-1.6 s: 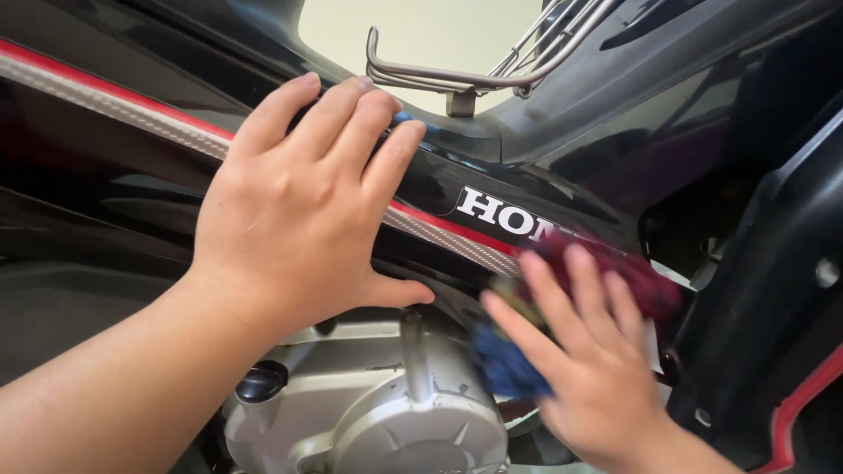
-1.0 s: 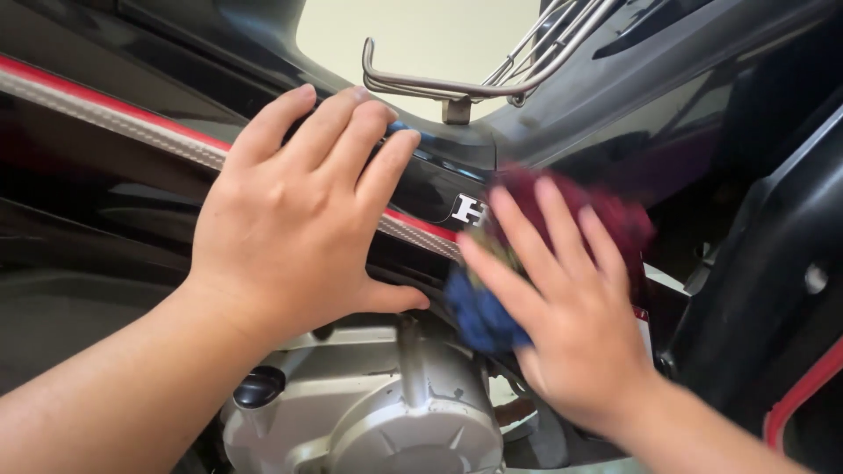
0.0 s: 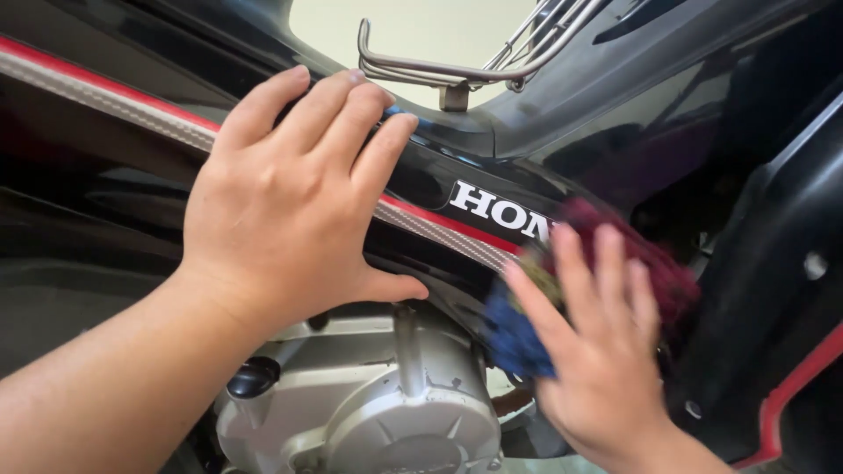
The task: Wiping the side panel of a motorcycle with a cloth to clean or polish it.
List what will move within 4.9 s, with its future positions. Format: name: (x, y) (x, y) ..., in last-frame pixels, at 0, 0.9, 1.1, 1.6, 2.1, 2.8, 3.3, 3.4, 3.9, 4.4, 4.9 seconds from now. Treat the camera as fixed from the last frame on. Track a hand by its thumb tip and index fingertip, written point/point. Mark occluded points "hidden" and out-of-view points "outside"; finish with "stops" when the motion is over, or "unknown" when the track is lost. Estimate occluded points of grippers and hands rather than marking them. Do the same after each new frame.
red, yellow and blue cloth: (589, 287) (606, 315) (603, 297) (609, 324) (612, 347) (538, 254) (589, 298) (547, 225) (554, 219) (506, 216) (525, 251)
left hand: (415, 283)/(398, 123) (413, 286)/(396, 122) (412, 286)/(397, 122) (413, 287)/(397, 122) (414, 284)/(396, 120) (409, 277)/(392, 122) (412, 283)/(390, 121) (409, 282)/(388, 122) (406, 285)/(387, 123) (407, 281)/(384, 124) (398, 276)/(383, 122)
right hand: (545, 375)/(511, 274) (559, 368)/(535, 292) (559, 367)/(528, 279) (569, 389)/(534, 303) (575, 407)/(538, 332) (524, 335)/(459, 253) (553, 370)/(513, 283) (529, 315)/(478, 223) (513, 296)/(495, 190) (471, 306)/(445, 177) (496, 349)/(455, 233)

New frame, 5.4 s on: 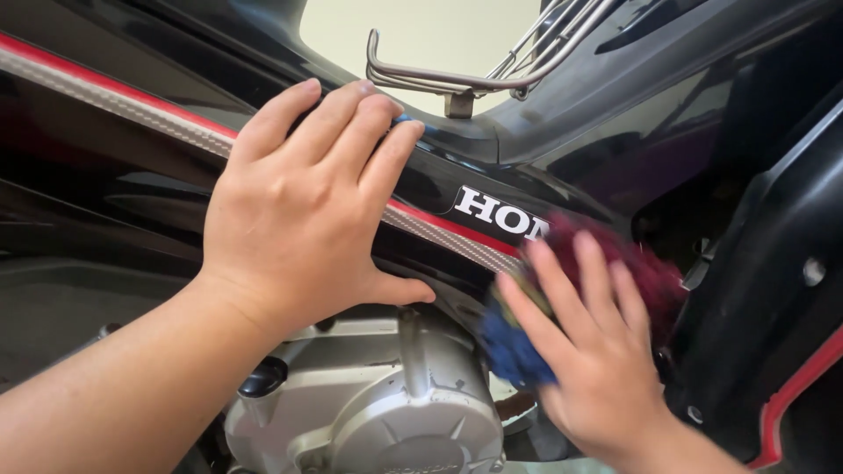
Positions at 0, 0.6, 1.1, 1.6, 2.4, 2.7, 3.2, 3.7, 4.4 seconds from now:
red, yellow and blue cloth: (580, 298) (587, 289) (603, 322) (609, 337) (510, 210) (599, 291) (612, 329) (612, 329) (508, 204)
left hand: (424, 285)/(407, 125) (426, 281)/(407, 122) (420, 280)/(403, 122) (426, 282)/(408, 121) (430, 268)/(404, 123) (425, 280)/(407, 123) (422, 283)/(404, 123) (420, 283)/(401, 123) (422, 270)/(401, 124)
right hand: (551, 384)/(505, 283) (541, 359)/(511, 273) (568, 389)/(530, 301) (577, 397)/(537, 318) (513, 307)/(451, 205) (554, 354)/(531, 271) (567, 387)/(555, 298) (564, 385)/(559, 293) (483, 285)/(446, 179)

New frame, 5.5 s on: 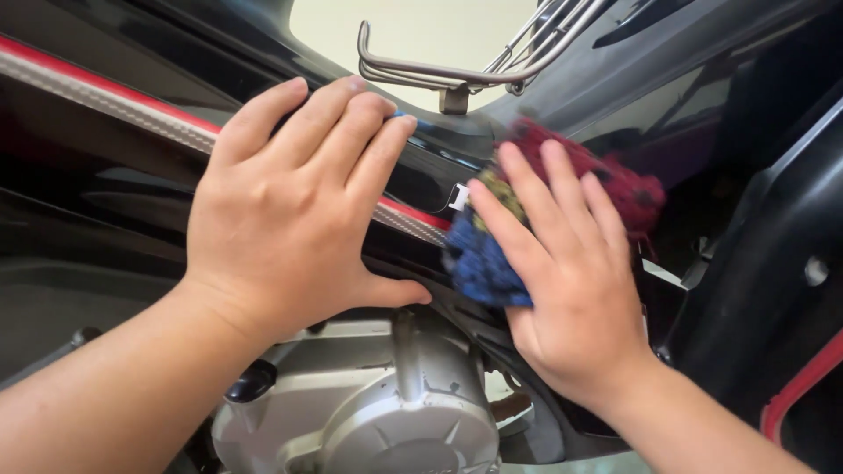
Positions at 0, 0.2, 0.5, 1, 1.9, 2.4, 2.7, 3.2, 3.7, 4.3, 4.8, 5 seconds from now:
red, yellow and blue cloth: (547, 213) (612, 303) (530, 230) (582, 258) (586, 294) (559, 249) (557, 245) (603, 296) (612, 332) (604, 330) (613, 320) (527, 227)
right hand: (524, 285)/(482, 202) (574, 368)/(539, 284) (516, 319)/(457, 218) (541, 339)/(515, 234) (555, 357)/(509, 279) (545, 341)/(484, 245) (529, 337)/(484, 226) (557, 369)/(531, 276) (577, 396)/(548, 308) (571, 401)/(535, 307) (571, 382)/(545, 301) (511, 312)/(458, 216)

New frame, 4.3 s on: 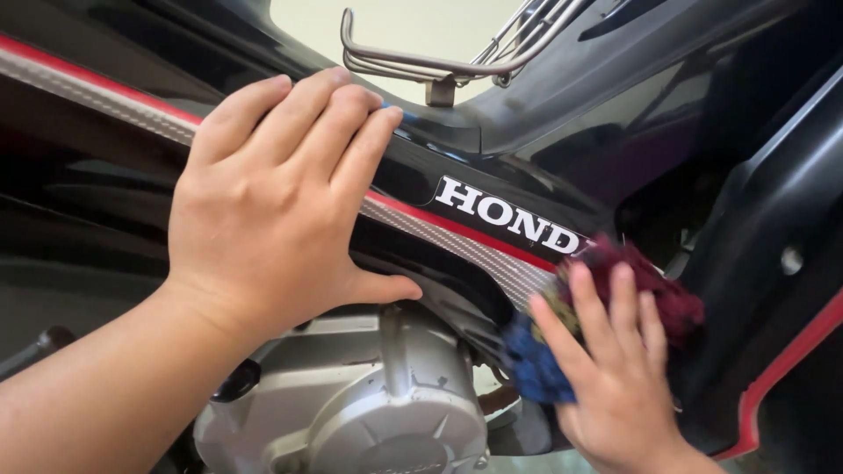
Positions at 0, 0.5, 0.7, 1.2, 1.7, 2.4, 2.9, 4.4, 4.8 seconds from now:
red, yellow and blue cloth: (601, 320) (609, 310) (527, 219) (533, 218) (585, 269) (515, 205) (555, 246) (597, 326) (565, 217)
right hand: (567, 390)/(533, 298) (567, 371)/(544, 292) (510, 304)/(458, 208) (507, 302)/(461, 199) (545, 349)/(511, 254) (503, 296)/(444, 189) (520, 331)/(482, 228) (555, 381)/(521, 309) (526, 286)/(499, 210)

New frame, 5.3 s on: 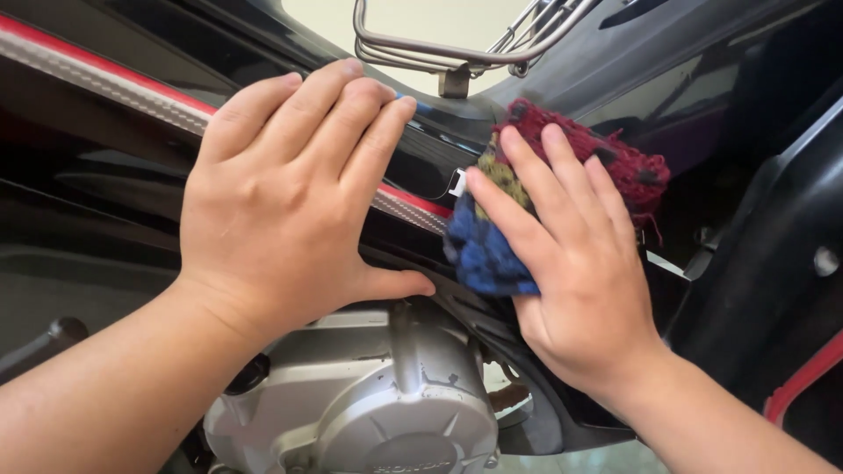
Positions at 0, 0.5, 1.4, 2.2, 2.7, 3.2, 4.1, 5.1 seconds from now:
red, yellow and blue cloth: (549, 198) (531, 191) (622, 299) (508, 190) (525, 197) (564, 218) (345, 136) (311, 139)
left hand: (425, 277)/(400, 104) (426, 277)/(400, 106) (427, 283)/(397, 105) (427, 279)/(395, 107) (426, 278)/(397, 109) (417, 283)/(395, 108) (592, 209)/(465, 72) (324, 302)/(424, 106)
right hand: (540, 288)/(479, 189) (533, 283)/(454, 181) (581, 371)/(545, 278) (509, 289)/(434, 177) (523, 295)/(449, 184) (554, 319)/(484, 209) (411, 255)/(394, 113) (505, 251)/(518, 156)

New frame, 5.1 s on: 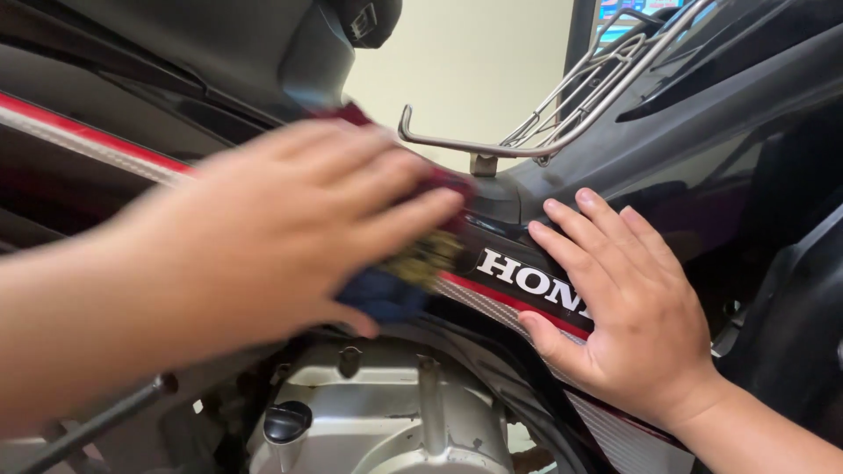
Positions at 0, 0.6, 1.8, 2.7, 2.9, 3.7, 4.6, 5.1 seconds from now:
red, yellow and blue cloth: (362, 217) (310, 182) (315, 185) (426, 220) (317, 162) (428, 247) (341, 204) (323, 170)
left hand: (363, 351)/(454, 196) (334, 319)/(404, 177) (288, 261)/(403, 195) (426, 319)/(501, 204) (347, 288)/(400, 159) (397, 298)/(501, 277) (319, 277)/(428, 220) (368, 294)/(416, 168)

